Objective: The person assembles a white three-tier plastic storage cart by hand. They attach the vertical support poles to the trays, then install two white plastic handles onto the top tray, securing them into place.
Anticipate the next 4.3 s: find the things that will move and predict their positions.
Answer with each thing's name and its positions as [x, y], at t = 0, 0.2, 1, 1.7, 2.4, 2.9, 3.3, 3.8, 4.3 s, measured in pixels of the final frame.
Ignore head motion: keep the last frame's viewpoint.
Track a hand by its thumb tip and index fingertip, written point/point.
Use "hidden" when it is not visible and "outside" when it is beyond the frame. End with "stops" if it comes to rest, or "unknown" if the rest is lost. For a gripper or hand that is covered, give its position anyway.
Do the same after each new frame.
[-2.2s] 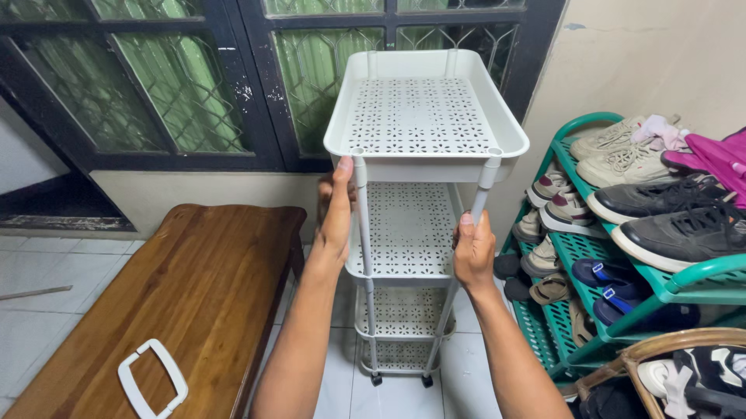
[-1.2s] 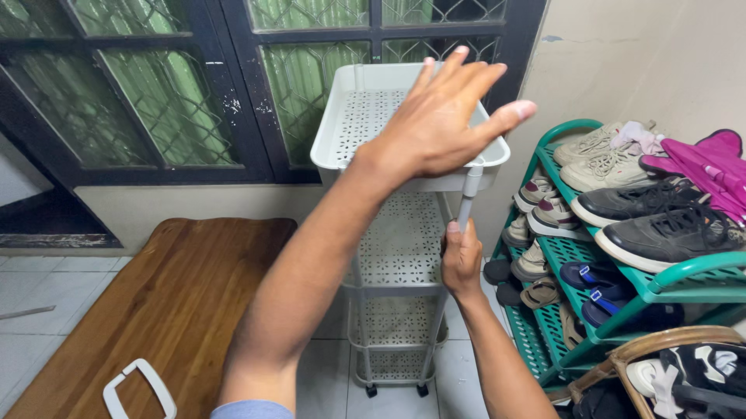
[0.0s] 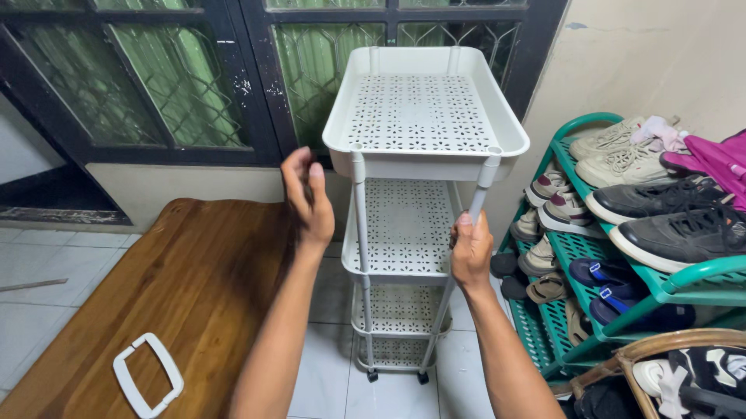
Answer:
left hand: [317, 169]/[309, 152] [342, 221]/[327, 212] [351, 247]/[342, 220] [392, 273]/[358, 248] [379, 246]/[335, 243] [333, 205]/[309, 186] [328, 209]/[320, 194] [320, 228]/[310, 213] [320, 241]/[307, 227]
right hand: [465, 215]/[457, 224] [463, 250]/[491, 235] [399, 269]/[458, 273] [451, 263]/[492, 248] [472, 250]/[498, 225] [459, 292]/[488, 268] [438, 283]/[480, 262] [470, 268]/[482, 241] [481, 263]/[491, 233]

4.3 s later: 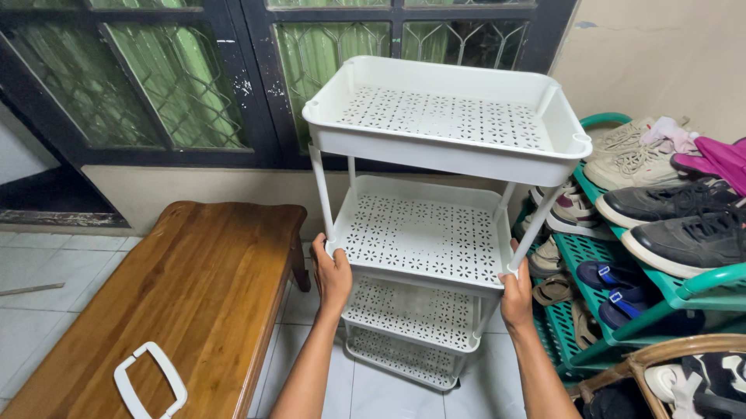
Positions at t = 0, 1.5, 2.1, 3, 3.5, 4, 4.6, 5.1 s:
left hand: [336, 248]/[323, 233] [333, 212]/[311, 200] [356, 247]/[335, 221] [415, 284]/[364, 278] [381, 253]/[369, 238] [386, 270]/[375, 248] [390, 268]/[381, 249] [390, 270]/[382, 252]
right hand: [503, 272]/[512, 241] [416, 293]/[457, 284] [435, 274]/[488, 269] [480, 247]/[478, 219] [470, 284]/[489, 261] [481, 280]/[483, 250] [483, 275]/[483, 246] [485, 273]/[483, 244]

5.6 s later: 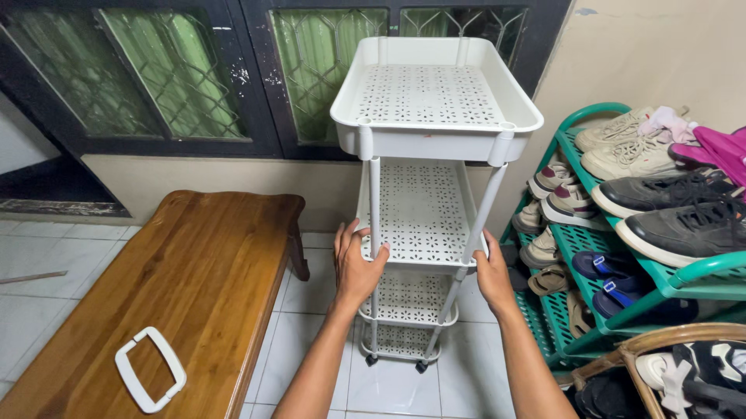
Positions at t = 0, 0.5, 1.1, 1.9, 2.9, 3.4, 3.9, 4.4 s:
white tiered plastic storage cart: [420, 200] [419, 197] [418, 195] [419, 196] [409, 193] [410, 192] stops
left hand: [385, 247]/[369, 231] [414, 177]/[397, 152] [454, 153]/[483, 123] [413, 172]/[405, 151] [378, 172]/[334, 127] [385, 174]/[328, 129] [373, 164]/[350, 114] [361, 150]/[348, 118]
right hand: [477, 251]/[480, 228] [500, 219]/[511, 193] [474, 194]/[484, 172] [472, 202]/[492, 177] [466, 163]/[481, 122] stops

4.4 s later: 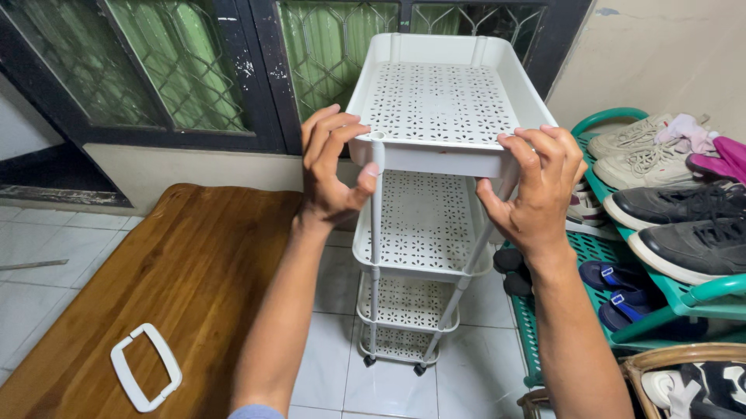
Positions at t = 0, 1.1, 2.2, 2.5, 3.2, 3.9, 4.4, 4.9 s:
left hand: [374, 162]/[362, 127] [415, 97]/[407, 77] [405, 100]/[400, 81] [405, 90]/[404, 75] [315, 110]/[324, 91] [398, 232]/[396, 235] [356, 219]/[348, 209] [368, 237]/[361, 212]
right hand: [480, 180]/[502, 141] [487, 195]/[533, 134] [497, 89]/[516, 62] [526, 182]/[543, 163] [494, 220]/[474, 237] [507, 215]/[486, 232] [461, 257]/[501, 245] [438, 266]/[494, 267]

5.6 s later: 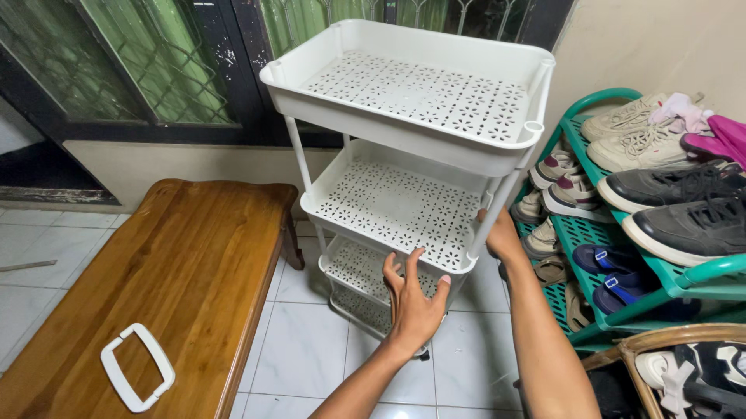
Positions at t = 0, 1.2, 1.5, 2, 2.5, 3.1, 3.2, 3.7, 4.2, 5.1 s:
left hand: [446, 282]/[419, 248] [330, 217]/[321, 209] [337, 225]/[326, 220] [263, 105]/[305, 119] [284, 89]/[317, 108] [331, 18]/[307, 9] [344, 35]/[317, 23] [336, 35]/[313, 32] [348, 57]/[312, 43] [348, 65]/[312, 45]
right hand: [478, 213]/[481, 203] [498, 241]/[493, 224] [502, 234]/[497, 222] [596, 131]/[600, 103] [592, 114]/[576, 95] [591, 117]/[576, 96] [592, 117]/[577, 96] [588, 117]/[571, 97] [592, 118]/[575, 97] [584, 42]/[541, 59]

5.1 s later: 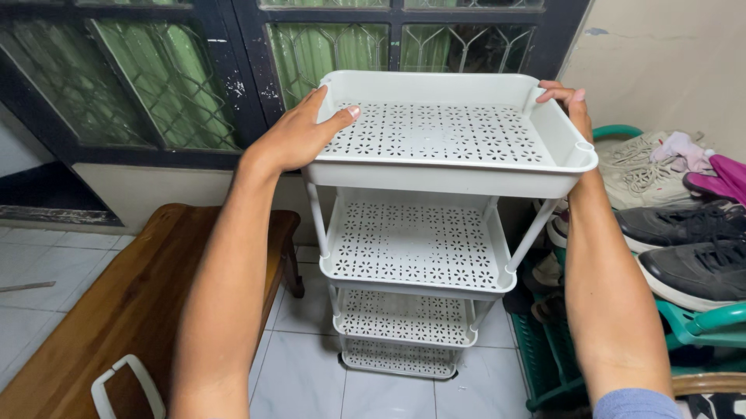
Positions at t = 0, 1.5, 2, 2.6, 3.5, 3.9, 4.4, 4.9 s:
left hand: [355, 107]/[321, 86] [336, 224]/[333, 227] [333, 225]/[331, 230] [329, 223]/[326, 226] [330, 259]/[315, 238] [302, 242]/[312, 238] [337, 268]/[341, 258] [402, 306]/[372, 293]
right hand: [580, 86]/[539, 99] [496, 249]/[504, 247] [495, 246]/[502, 245] [494, 249]/[499, 247] [441, 293]/[464, 273] [421, 307]/[446, 284] [422, 271]/[462, 260] [464, 246]/[482, 227]

